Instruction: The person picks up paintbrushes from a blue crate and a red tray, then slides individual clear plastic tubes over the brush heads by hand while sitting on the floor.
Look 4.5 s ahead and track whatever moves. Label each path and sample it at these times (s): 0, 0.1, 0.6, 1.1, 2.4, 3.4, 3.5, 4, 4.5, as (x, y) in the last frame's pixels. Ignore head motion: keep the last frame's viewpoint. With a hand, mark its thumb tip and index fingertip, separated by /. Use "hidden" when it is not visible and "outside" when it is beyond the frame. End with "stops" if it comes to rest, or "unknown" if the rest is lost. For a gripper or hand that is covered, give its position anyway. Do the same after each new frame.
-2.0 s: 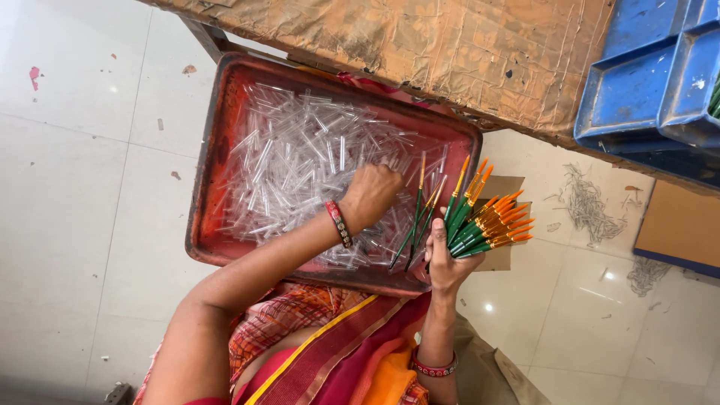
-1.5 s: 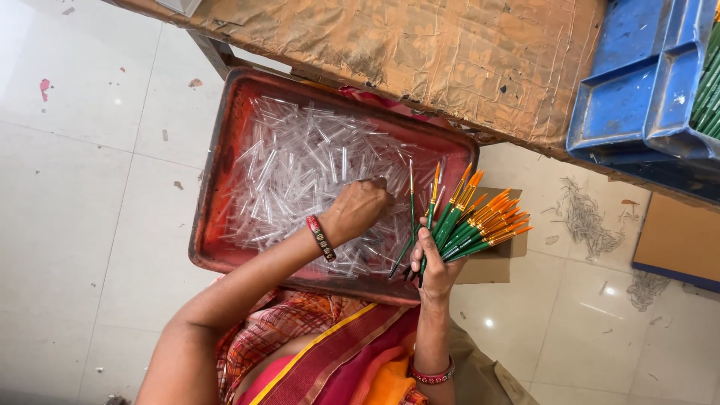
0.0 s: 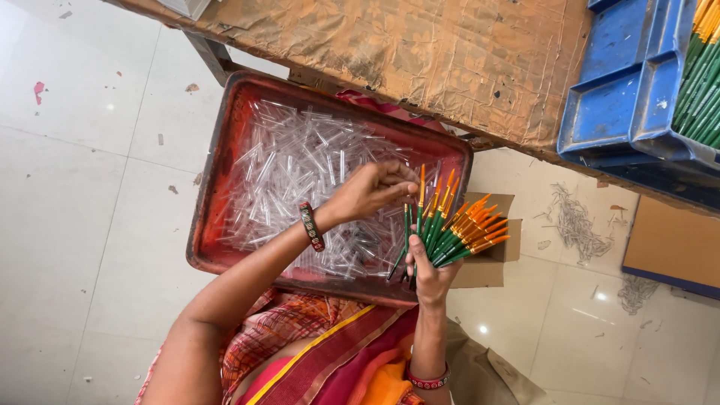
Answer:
bunch of green paintbrushes: (452, 237) (446, 242) (450, 250) (444, 226) (421, 206) (454, 206) (437, 199) (458, 228) (452, 230)
clear plastic tube: (412, 180) (412, 168) (416, 159) hidden hidden hidden hidden hidden hidden
left hand: (410, 189)/(410, 184) (408, 174)/(417, 173) (413, 162)/(425, 166) (411, 183)/(404, 170) (391, 182)/(374, 168) (397, 207)/(404, 194) (398, 210)/(400, 197) (407, 180)/(404, 172) (401, 182)/(397, 174)
right hand: (416, 236)/(415, 232) (413, 243)/(413, 235) (411, 251)/(413, 241) (425, 223)/(433, 221) (413, 217)/(420, 221) (419, 201)/(420, 197) (412, 196)/(415, 197) (420, 220)/(419, 211) (415, 226)/(413, 218)

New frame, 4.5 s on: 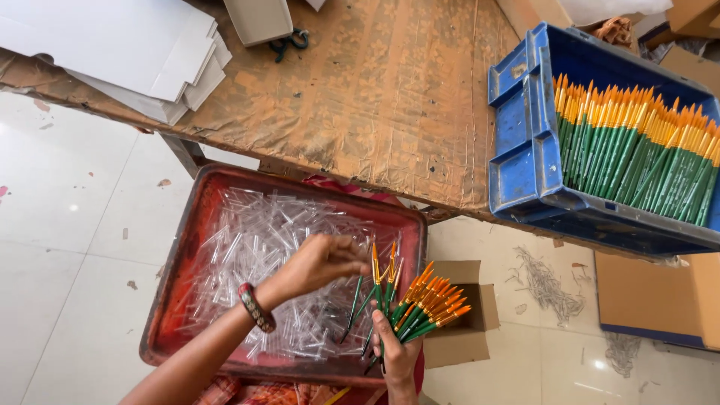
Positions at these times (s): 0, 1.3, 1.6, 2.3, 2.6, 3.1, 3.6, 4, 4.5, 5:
bunch of green paintbrushes: (412, 314) (409, 313) (378, 313) (412, 308) (417, 307) (416, 333) (372, 308) (412, 313) (415, 323) (399, 295)
clear plastic tube: hidden hidden hidden hidden hidden hidden hidden (363, 246) (365, 262) hidden
left hand: (359, 274)/(356, 267) (359, 265)/(352, 263) (343, 284)/(341, 275) (352, 296)/(353, 291) (358, 291)/(364, 285) (352, 239)/(367, 236) (367, 264)/(362, 262) (359, 249)/(363, 246) (361, 255)/(368, 255) (359, 277)/(359, 254)
right hand: (378, 314)/(376, 306) (386, 313)/(383, 313) (354, 327)/(351, 325) (386, 310)/(383, 304) (387, 311)/(385, 305) (380, 339)/(380, 329) (373, 317)/(377, 315) (381, 321)/(378, 313) (377, 330)/(375, 323) (378, 303)/(382, 300)

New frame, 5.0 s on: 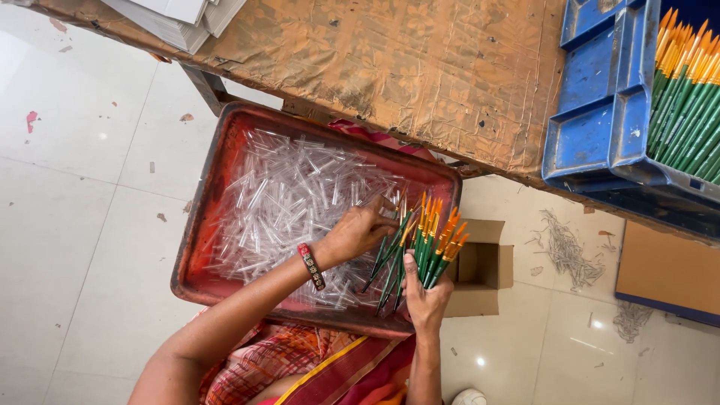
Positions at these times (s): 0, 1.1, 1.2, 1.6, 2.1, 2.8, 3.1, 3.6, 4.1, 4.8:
bunch of green paintbrushes: (432, 252) (406, 265) (420, 266) (418, 263) (421, 258) (444, 284) (444, 284) (448, 260) (443, 288) (453, 264)
clear plastic tube: hidden hidden hidden hidden hidden (413, 188) (421, 221) hidden hidden hidden
left hand: (392, 227)/(395, 202) (405, 211)/(394, 217) (404, 205)/(395, 208) (374, 242)/(373, 231) (352, 222)/(352, 222) (412, 185)/(421, 190) (417, 210)/(425, 212) (396, 225)/(394, 210) (407, 192)/(418, 197) (398, 230)/(388, 218)
right hand: (409, 256)/(412, 253) (395, 266)/(400, 265) (397, 267)/(400, 268) (394, 268)/(388, 265) (401, 267)/(397, 263) (402, 279)/(402, 273) (405, 276)/(403, 270) (418, 259)/(419, 251) (405, 284)/(410, 274) (423, 265)/(423, 256)

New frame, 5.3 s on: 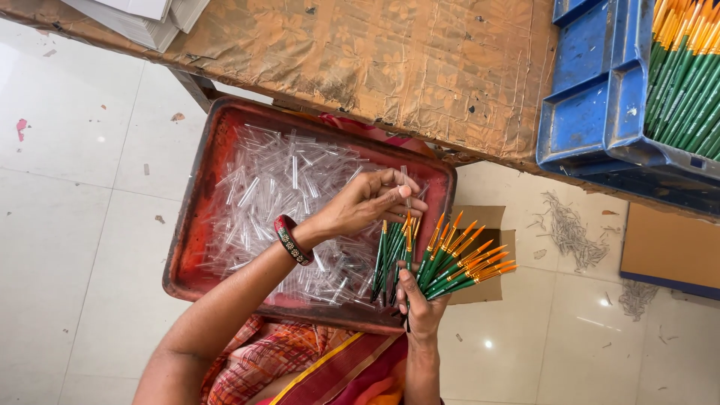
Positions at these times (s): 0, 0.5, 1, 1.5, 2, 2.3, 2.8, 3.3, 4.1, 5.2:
bunch of green paintbrushes: (447, 270) (415, 238) (409, 234) (411, 235) (415, 239) (422, 237) (443, 246) stops
green-handled scissors: hidden hidden hidden (359, 257) hidden hidden hidden (361, 258) outside (410, 33)
left hand: (405, 189)/(414, 194) (392, 240)/(381, 232) (358, 277)/(361, 268) (341, 246)/(333, 248) (355, 254)/(350, 254) (363, 256)/(358, 253) (361, 256)/(352, 256) (365, 272)/(363, 258) (400, 6)/outside (365, 223)/(365, 225)
right hand: (406, 271)/(405, 265) (412, 252)/(421, 241) (394, 243)/(397, 241) (400, 240)/(403, 239) (401, 237)/(403, 235) (403, 241)/(403, 239) (415, 243)/(411, 242) (414, 244)/(410, 244) (418, 242)/(410, 248) (415, 247)/(407, 246)

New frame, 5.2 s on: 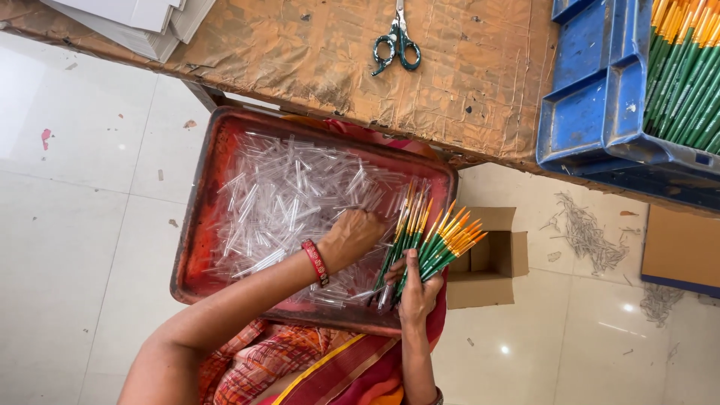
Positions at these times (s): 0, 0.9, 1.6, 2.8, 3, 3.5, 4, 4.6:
bunch of green paintbrushes: (439, 249) (434, 279) (439, 251) (442, 253) (441, 270) (438, 277) (411, 254) (448, 265)
clear plastic tube: hidden hidden hidden hidden (405, 201) (404, 221) hidden hidden
left hand: (364, 229)/(364, 231) (384, 186)/(398, 188) (391, 224)/(389, 219) (395, 228)/(397, 218) (398, 202)/(405, 201) (397, 200)/(401, 204) (365, 238)/(364, 232) (362, 238)/(362, 242)
right hand: (413, 252)/(405, 251) (395, 277)/(396, 269) (411, 255)/(407, 248) (415, 257)/(410, 247) (408, 274)/(404, 265) (400, 282)/(399, 273) (402, 262)/(410, 254) (426, 263)/(420, 254)

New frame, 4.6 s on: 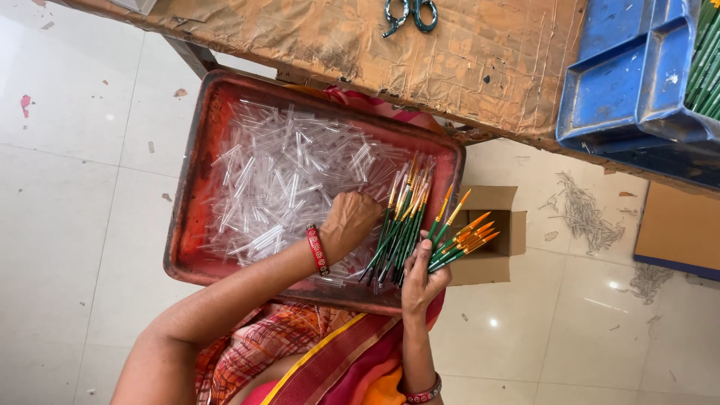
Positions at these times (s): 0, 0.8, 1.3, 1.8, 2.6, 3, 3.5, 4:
bunch of green paintbrushes: (450, 244) (443, 255) (435, 257) (444, 238) (429, 224) (435, 249) (435, 249) (444, 233)
clear plastic tube: hidden hidden hidden hidden hidden (404, 175) (410, 205) hidden
left hand: (361, 214)/(360, 219) (396, 163)/(411, 164) (411, 192)/(411, 189) (401, 181)/(406, 182) (393, 203)/(384, 190) (400, 181)/(413, 180) (413, 206)/(404, 212) (385, 220)/(412, 192)
right hand: (428, 242)/(421, 233) (404, 253)/(402, 245) (403, 245)/(403, 240) (412, 242)/(402, 235) (410, 231)/(412, 225) (403, 251)/(398, 244) (400, 249)/(395, 242) (411, 232)/(419, 222)

